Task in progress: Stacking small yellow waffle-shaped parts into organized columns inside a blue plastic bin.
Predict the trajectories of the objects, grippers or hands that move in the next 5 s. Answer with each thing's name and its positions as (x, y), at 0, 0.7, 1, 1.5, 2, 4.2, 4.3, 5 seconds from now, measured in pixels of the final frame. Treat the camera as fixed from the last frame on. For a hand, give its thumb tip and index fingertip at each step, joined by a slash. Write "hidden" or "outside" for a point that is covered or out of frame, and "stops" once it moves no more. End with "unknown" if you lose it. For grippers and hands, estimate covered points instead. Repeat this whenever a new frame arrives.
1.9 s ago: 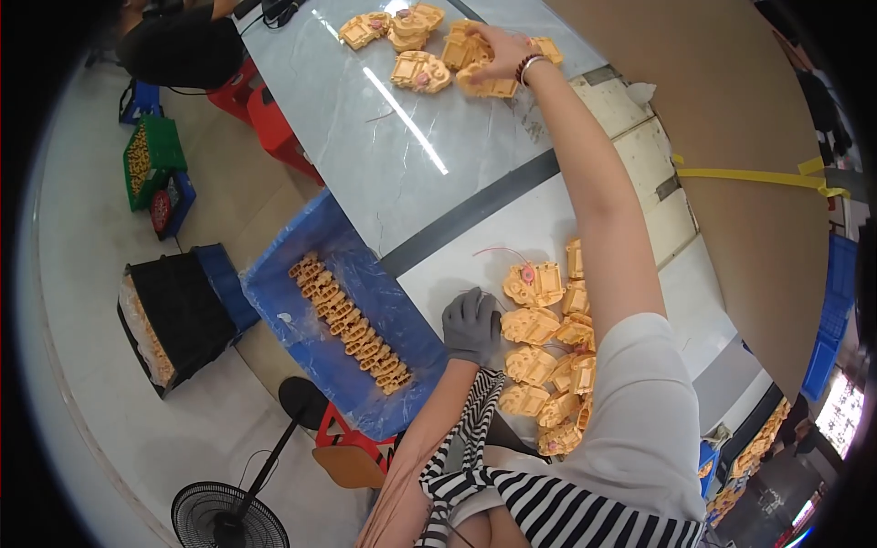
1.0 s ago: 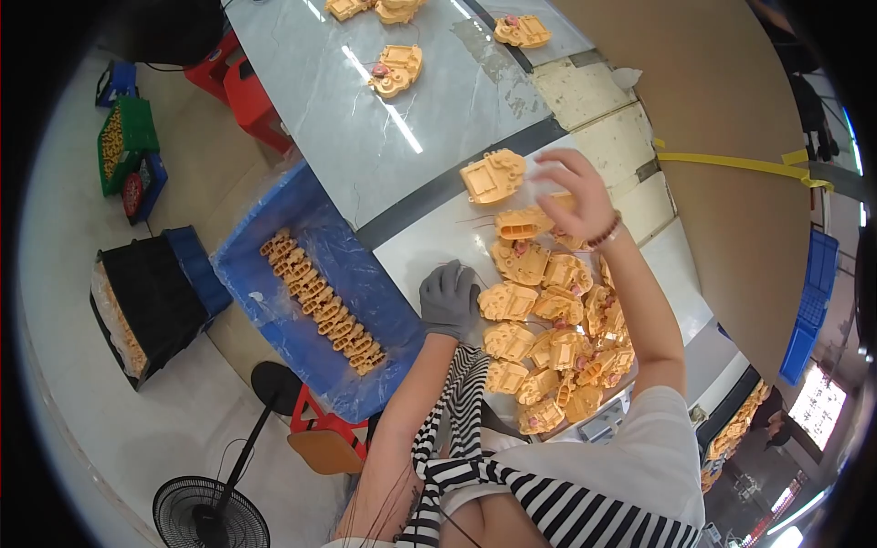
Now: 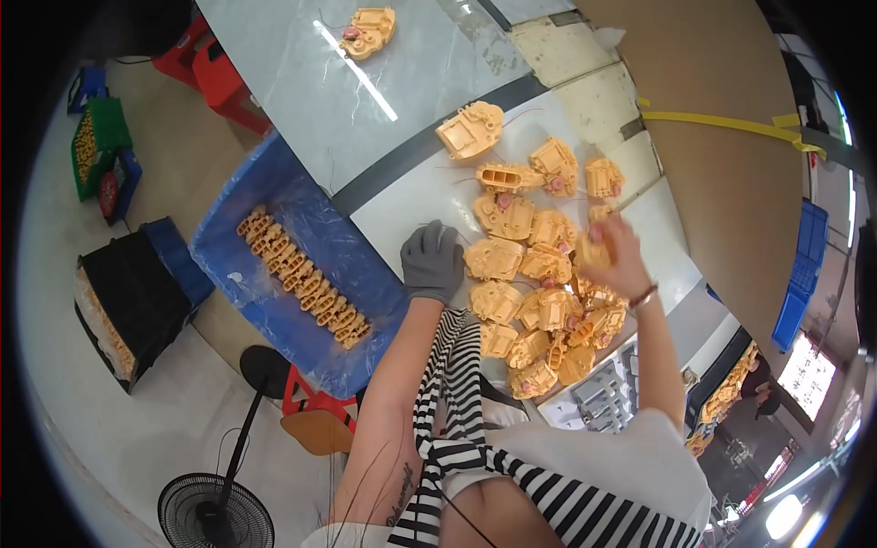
pair of yellow plastic parts: outside outside outside (537, 131) hidden hidden hidden hidden
yellow plastic part: outside outside outside outside outside outside (305, 3) hidden
left hand: (457, 250)/(453, 232) (464, 253)/(460, 234) (466, 253)/(461, 235) (458, 248)/(452, 230) (456, 249)/(452, 232) (474, 258)/(468, 234) (477, 256)/(473, 232) (459, 223)/(453, 212)
right hand: (583, 269)/(597, 229) (355, 7)/outside (383, 12)/(365, 2) (551, 162)/(538, 140) (499, 190)/(496, 144) (382, 7)/outside (398, 5)/outside (625, 242)/(622, 175)

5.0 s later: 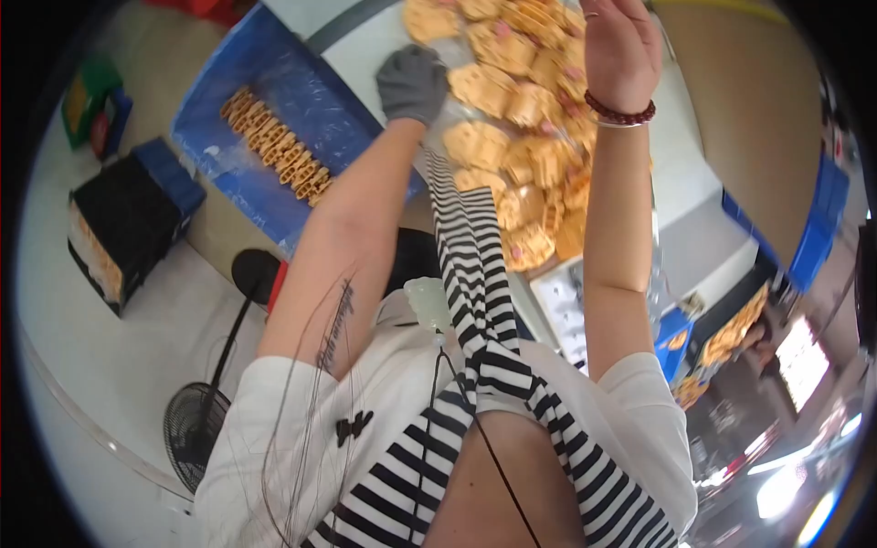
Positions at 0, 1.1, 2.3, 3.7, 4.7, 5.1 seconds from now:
yellow plastic part: (528, 247) (414, 229) (358, 237) (374, 174) (356, 174) (356, 174)
yellow plastic part: hidden (523, 223) (365, 274) (381, 185) (363, 182) (363, 182)
yellow plastic part: (480, 185) (480, 185) (480, 185) (480, 185) (480, 185) (464, 171)
left hand: (445, 67)/(437, 56) (398, 249)/(409, 226) (337, 243)/(359, 221) (316, 320)/(317, 315) (448, 184)/(441, 158) (463, 175)/(447, 154)
right hand: outside (512, 236)/(560, 226) (379, 277)/(329, 286) (373, 178)/(367, 169) (482, 147)/(497, 109) (495, 136)/(506, 107)

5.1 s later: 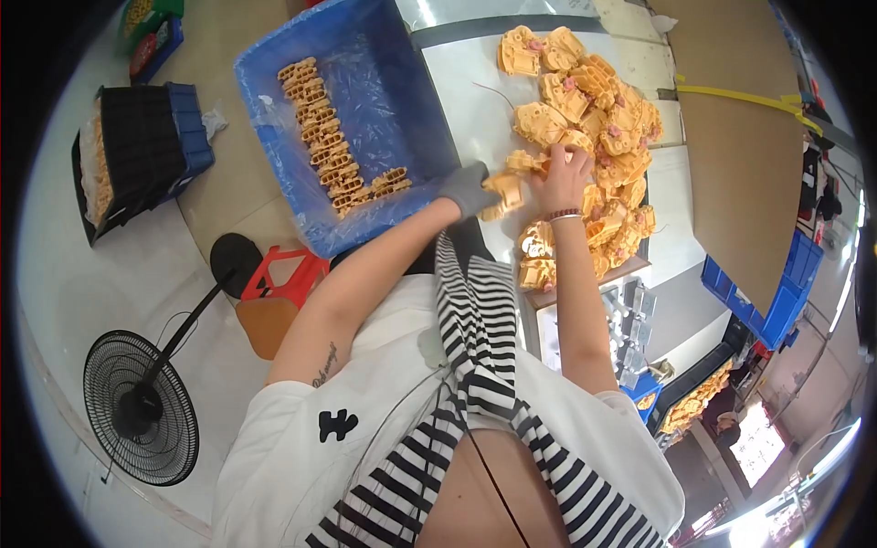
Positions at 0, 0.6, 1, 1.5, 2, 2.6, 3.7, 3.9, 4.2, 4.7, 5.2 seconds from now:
yellow plastic part: (502, 195) (488, 167) (502, 187) (496, 196) (500, 186) (495, 165) (497, 169) (509, 159) (509, 180) (436, 152) (384, 156)
yellow plastic part: (528, 162) (511, 207) (513, 203) (509, 205) (507, 199) (516, 190) (496, 204) (492, 203) (502, 200) (443, 167) (390, 169)
left hand: (496, 200)/(484, 180) (485, 172)/(482, 149) (498, 197)/(495, 170) (495, 181)/(513, 174) (505, 203)/(510, 166) (495, 182)/(490, 151) (499, 172)/(514, 156) (514, 172)/(515, 137) (512, 196)/(516, 161) (441, 172)/(436, 139) (383, 174)/(384, 148)
right hand: (533, 172)/(550, 149) (525, 214)/(521, 195) (515, 210)/(533, 179) (518, 204)/(526, 159) (504, 206)/(519, 159) (527, 205)/(535, 174) (523, 206)/(507, 192) (519, 202)/(504, 191) (522, 200)/(518, 180) (501, 195)/(513, 165) (493, 231)/(503, 196)

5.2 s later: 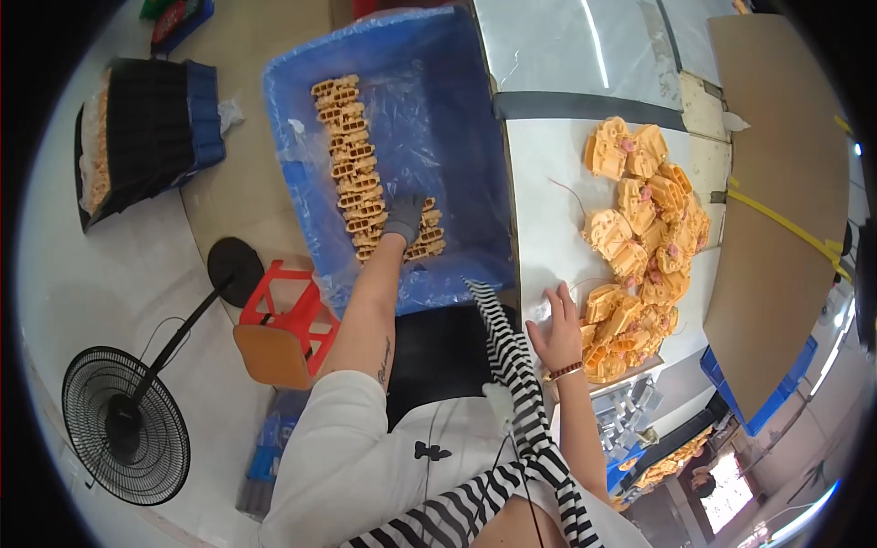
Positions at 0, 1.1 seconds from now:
left hand: (420, 222)/(426, 194) (447, 230)/(448, 198)

